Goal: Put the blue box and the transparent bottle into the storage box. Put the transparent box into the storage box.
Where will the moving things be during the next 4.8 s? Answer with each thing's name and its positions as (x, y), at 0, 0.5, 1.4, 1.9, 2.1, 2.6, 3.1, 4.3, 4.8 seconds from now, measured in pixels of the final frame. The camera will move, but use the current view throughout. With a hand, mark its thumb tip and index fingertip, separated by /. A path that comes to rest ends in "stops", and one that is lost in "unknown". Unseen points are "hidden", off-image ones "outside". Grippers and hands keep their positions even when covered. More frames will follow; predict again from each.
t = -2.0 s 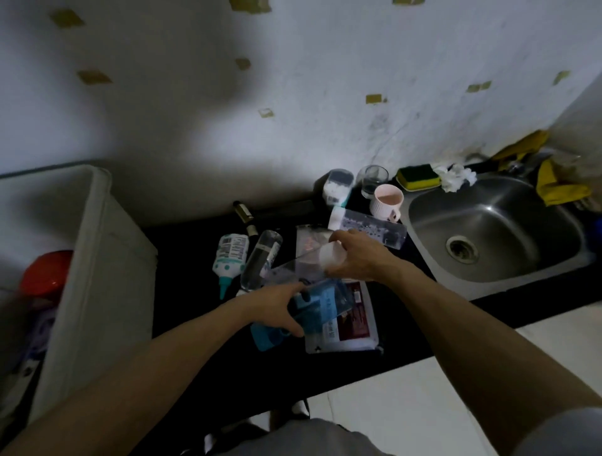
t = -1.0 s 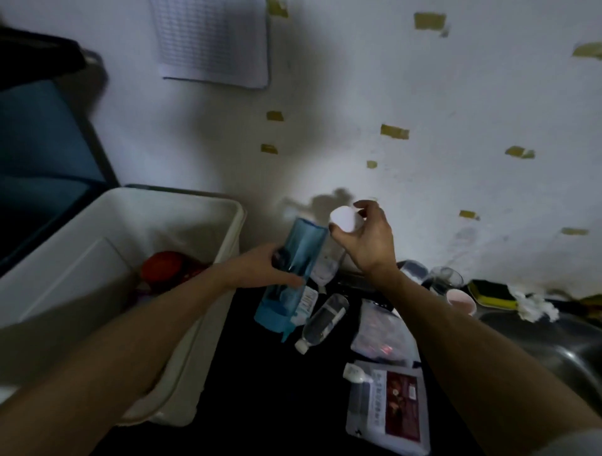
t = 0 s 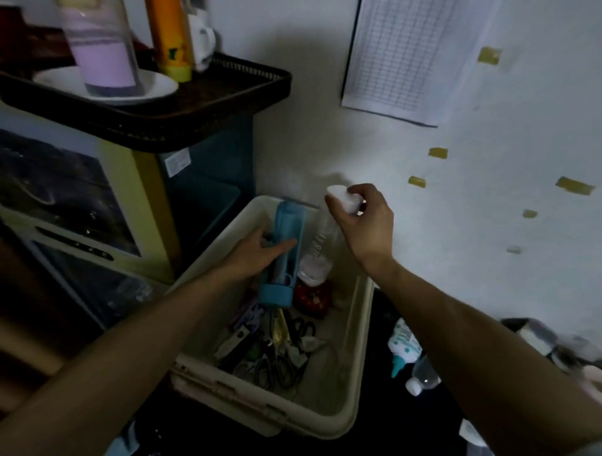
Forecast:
blue translucent box: (282, 254) (248, 318) (212, 358) (223, 347) stops
transparent lettered bottle with white cap: (326, 237) (281, 307) (247, 355) (267, 348) stops
small white packet: (470, 433) (470, 433) (470, 433) (470, 433) (470, 433) (470, 433) (470, 433) (480, 448) (467, 390)
left hand: (297, 240)/(273, 235) (272, 311)/(266, 294) (241, 323)/(237, 308) (285, 274)/(275, 270) (318, 257)/(308, 258) (427, 283)/(418, 278) (498, 377)/(484, 366) (487, 454)/(490, 434) (477, 453)/(478, 447)
right hand: (330, 197)/(350, 190) (284, 263)/(298, 266) (254, 316)/(268, 320) (276, 305)/(286, 302) (305, 280)/(315, 288) (456, 331)/(463, 321) (526, 426)/(537, 417) outside outside

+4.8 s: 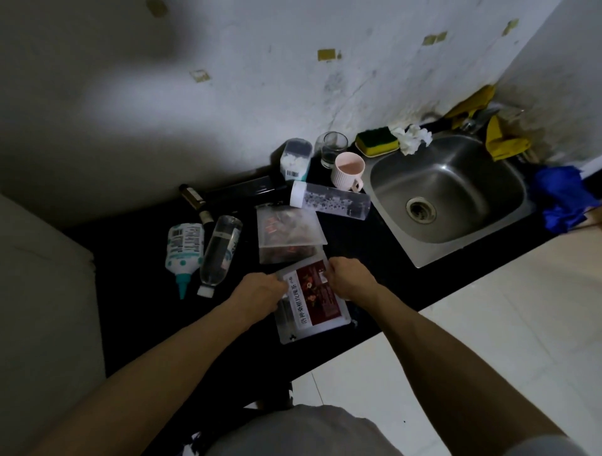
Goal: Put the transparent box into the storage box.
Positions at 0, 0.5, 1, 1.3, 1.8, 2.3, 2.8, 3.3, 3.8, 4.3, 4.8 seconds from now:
flat transparent box with dark red label: (311, 298) (280, 269) (55, 204) outside outside outside outside outside (10, 412) (10, 435) outside
small white packet: (228, 279) (124, 257) outside outside hidden outside outside outside outside outside outside
left hand: (272, 302)/(274, 294) (256, 251)/(248, 249) outside outside outside outside outside outside outside outside outside
right hand: (321, 272)/(328, 279) (306, 236)/(314, 251) (138, 153)/(151, 175) outside outside outside outside outside outside outside outside

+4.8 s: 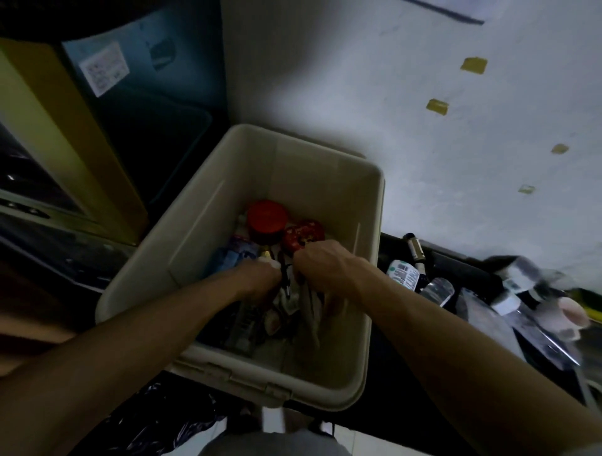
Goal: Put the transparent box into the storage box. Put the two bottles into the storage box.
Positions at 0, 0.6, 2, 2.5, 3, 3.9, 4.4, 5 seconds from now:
flat transparent box with dark red label: (313, 310) (301, 309) hidden hidden (283, 328) stops
slim clear drink bottle with white cap: (435, 293) (435, 293) (435, 293) (435, 293) (435, 293) (435, 293) (435, 293) (445, 303)
left hand: (269, 303)/(266, 290) (287, 285)/(285, 286) unknown
right hand: (306, 273)/(304, 270) (282, 267)/(285, 262) unknown

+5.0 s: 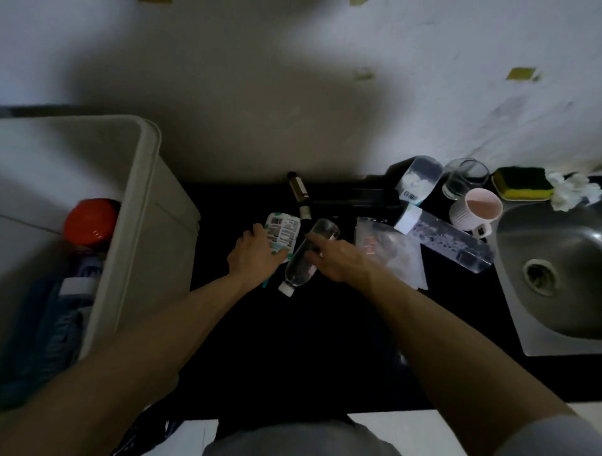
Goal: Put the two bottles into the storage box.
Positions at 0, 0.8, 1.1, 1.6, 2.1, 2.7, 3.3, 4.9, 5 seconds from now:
white bottle with teal dots and nozzle: (280, 237) (279, 244) (274, 251) (237, 189) (84, 111) (23, 177) (59, 230) (93, 261) (97, 261)
slim clear drink bottle with white cap: (309, 254) (312, 260) (316, 263) (285, 206) (84, 127) outside (33, 253) (125, 278) (123, 277)
left hand: (285, 250)/(258, 231) (291, 256)/(258, 245) (285, 263)/(249, 246) (246, 202)/(214, 197) (60, 135)/(50, 123) outside (38, 251)/(32, 229) (87, 290)/(67, 286) (87, 294)/(77, 290)
right hand: (309, 250)/(309, 233) (300, 262)/(303, 244) (307, 267)/(303, 248) (271, 213)/(271, 180) (87, 133)/(84, 67) outside (73, 274)/(62, 260) (120, 282)/(134, 271) unknown

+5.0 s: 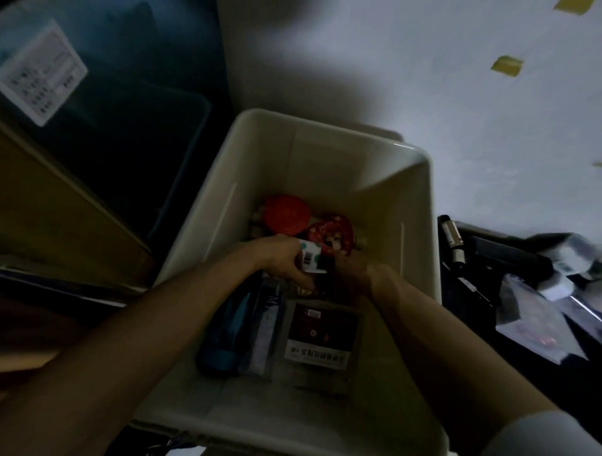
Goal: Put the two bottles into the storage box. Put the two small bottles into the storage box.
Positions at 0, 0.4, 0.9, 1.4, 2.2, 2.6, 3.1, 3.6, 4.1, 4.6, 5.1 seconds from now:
white bottle with teal dots and nozzle: (309, 256) (305, 254) (293, 253) stops
slim clear drink bottle with white cap: (342, 278) (343, 275) (344, 270) (353, 281) (361, 271) stops
small brown bottle with black cap: (451, 231) (451, 231) (451, 231) (451, 231) (451, 231) (451, 231) (451, 231) (451, 231) (454, 232) (443, 231) (493, 208)
small dark bottle with pale band: (459, 259) (459, 259) (459, 259) (459, 259) (459, 259) (459, 259) (459, 259) (459, 259) (453, 259) (431, 246) (494, 223)
left hand: (313, 286)/(292, 279) (306, 281)/(291, 274) (331, 285)/(316, 285) (340, 281)/(337, 276) (472, 181)/(463, 183) (556, 249)/(538, 244) (521, 279)/(509, 278) (488, 264)/(464, 262) (467, 263)/(447, 271) (447, 248)/(421, 248) (500, 225)/(486, 218)

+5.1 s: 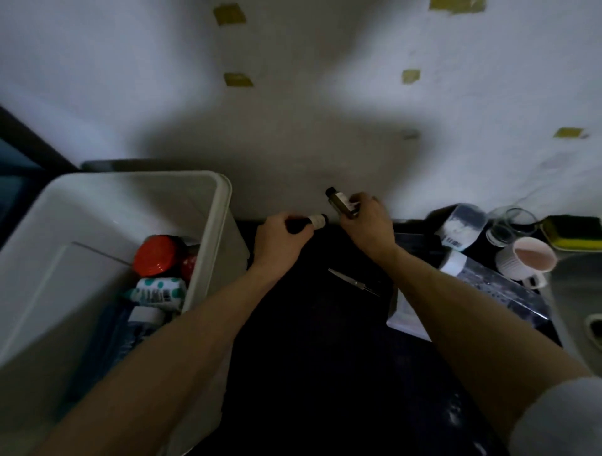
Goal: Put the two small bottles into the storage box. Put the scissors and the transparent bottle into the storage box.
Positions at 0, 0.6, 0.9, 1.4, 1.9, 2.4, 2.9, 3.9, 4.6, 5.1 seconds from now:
small brown bottle with black cap: (340, 202) (234, 175) (127, 205) (143, 284) (161, 306) (153, 320) (134, 334) hidden hidden hidden
small dark bottle with pale band: (309, 223) (158, 181) (66, 233) (113, 293) (140, 311) (142, 311) (120, 335) hidden hidden hidden
black-handled scissors: (357, 284) (357, 284) (357, 284) (357, 284) (357, 284) (357, 284) (357, 284) (357, 284) (346, 278) (338, 273)
left hand: (313, 224)/(306, 219) (172, 175)/(166, 170) (93, 230)/(94, 219) (143, 304)/(125, 294) (161, 316)/(145, 316) (157, 305)/(158, 304) (152, 239)/(144, 249) (368, 285)/(363, 276) (386, 298)/(378, 277) (381, 301)/(383, 278)
right hand: (342, 216)/(352, 200) (232, 190)/(243, 173) (131, 219)/(139, 199) (146, 287)/(167, 271) (165, 301)/(182, 285) (169, 306)/(177, 297) (145, 256)/(159, 249) (446, 305)/(445, 295) (484, 313)/(489, 296) (497, 309)/(507, 286)

